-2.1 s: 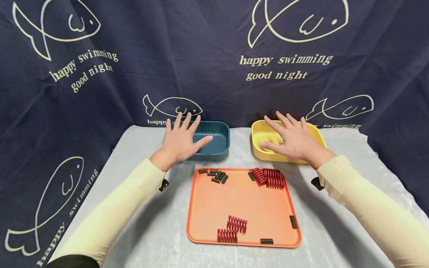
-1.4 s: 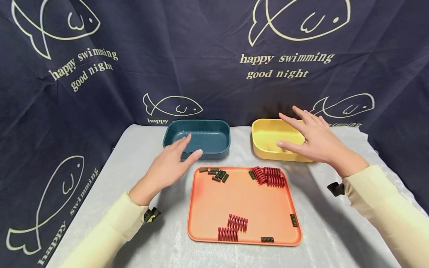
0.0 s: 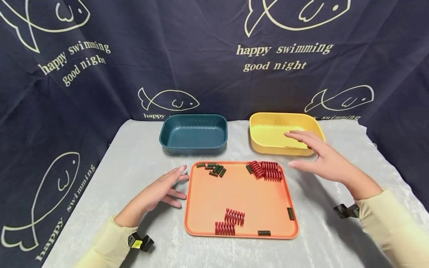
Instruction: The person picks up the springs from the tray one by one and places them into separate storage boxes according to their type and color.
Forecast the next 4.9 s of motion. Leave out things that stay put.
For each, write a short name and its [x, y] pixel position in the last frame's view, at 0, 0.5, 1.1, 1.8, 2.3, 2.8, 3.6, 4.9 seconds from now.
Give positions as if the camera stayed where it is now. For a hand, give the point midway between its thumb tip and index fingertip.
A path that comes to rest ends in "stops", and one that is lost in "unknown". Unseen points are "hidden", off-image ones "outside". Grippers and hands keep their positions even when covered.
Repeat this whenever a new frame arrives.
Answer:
large red coil spring: [269, 165] [269, 165] [269, 165] [269, 165] [268, 165] [266, 168] [270, 162] [275, 117]
left hand: [188, 168] [193, 179] [195, 185] stops
right hand: [292, 150] [286, 163] [286, 169] [283, 163] [277, 165] [273, 169] [279, 162] [284, 118]

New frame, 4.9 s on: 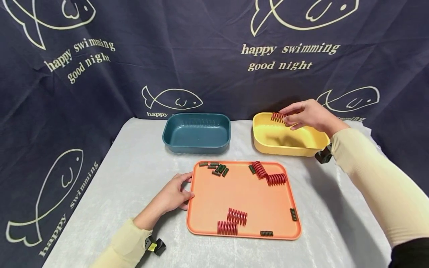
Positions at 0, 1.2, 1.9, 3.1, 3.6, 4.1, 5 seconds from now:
large red coil spring: [280, 118] [273, 131] [273, 136] stops
right hand: [288, 118] [279, 129] [280, 123] [272, 143] [269, 161] [264, 166] [258, 173]

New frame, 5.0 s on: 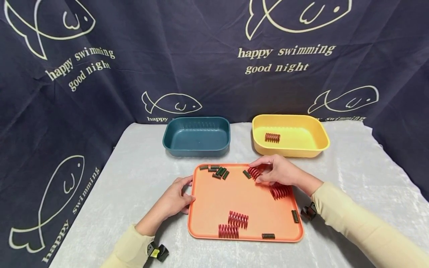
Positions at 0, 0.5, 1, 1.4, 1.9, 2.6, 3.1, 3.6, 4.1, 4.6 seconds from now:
large red coil spring: [256, 174] [257, 175] [263, 154] [270, 132] [279, 115] [283, 120] [281, 128] [280, 133] stops
right hand: [258, 175] [260, 175] [266, 154] [274, 131] [283, 113] [286, 118] [283, 125] [285, 131] [291, 125] [290, 122]

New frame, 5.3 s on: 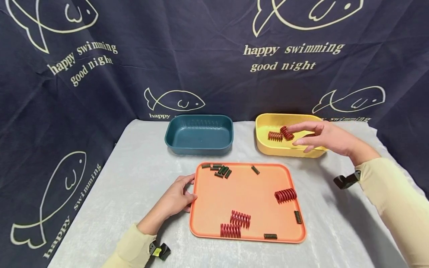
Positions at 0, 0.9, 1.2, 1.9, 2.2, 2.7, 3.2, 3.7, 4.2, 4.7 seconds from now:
left hand: [201, 186] [201, 186] [201, 186] [200, 186] [201, 186] [199, 175] [207, 167] [212, 167] [213, 170] [211, 167]
right hand: [297, 137] [300, 168] [304, 176] [299, 190] stops

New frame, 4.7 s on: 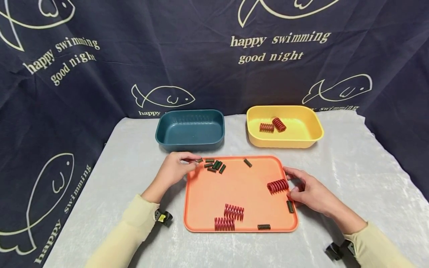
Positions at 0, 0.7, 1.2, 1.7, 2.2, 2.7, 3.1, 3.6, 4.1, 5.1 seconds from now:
small dark green spring: [198, 161] [193, 139] [190, 119] [190, 114] [187, 121] [186, 129] [186, 132] [185, 137] hidden hidden
left hand: [203, 163] [197, 142] [194, 121] [195, 114] [191, 121] [191, 128] [189, 132] [188, 133] [196, 122] [244, 147]

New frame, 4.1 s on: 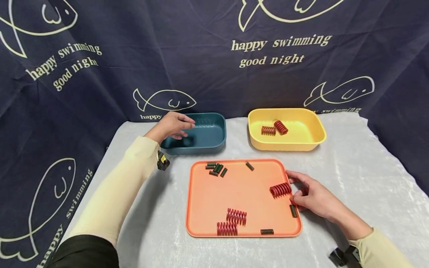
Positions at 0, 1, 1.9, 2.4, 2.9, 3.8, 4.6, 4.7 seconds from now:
small dark green spring: [249, 166] [249, 166] [250, 166] [250, 170] [249, 162] [214, 126] [192, 107] [190, 106]
left hand: [198, 125] [246, 151] [257, 169] [255, 173] [255, 165] [219, 129] [197, 108] [194, 107]

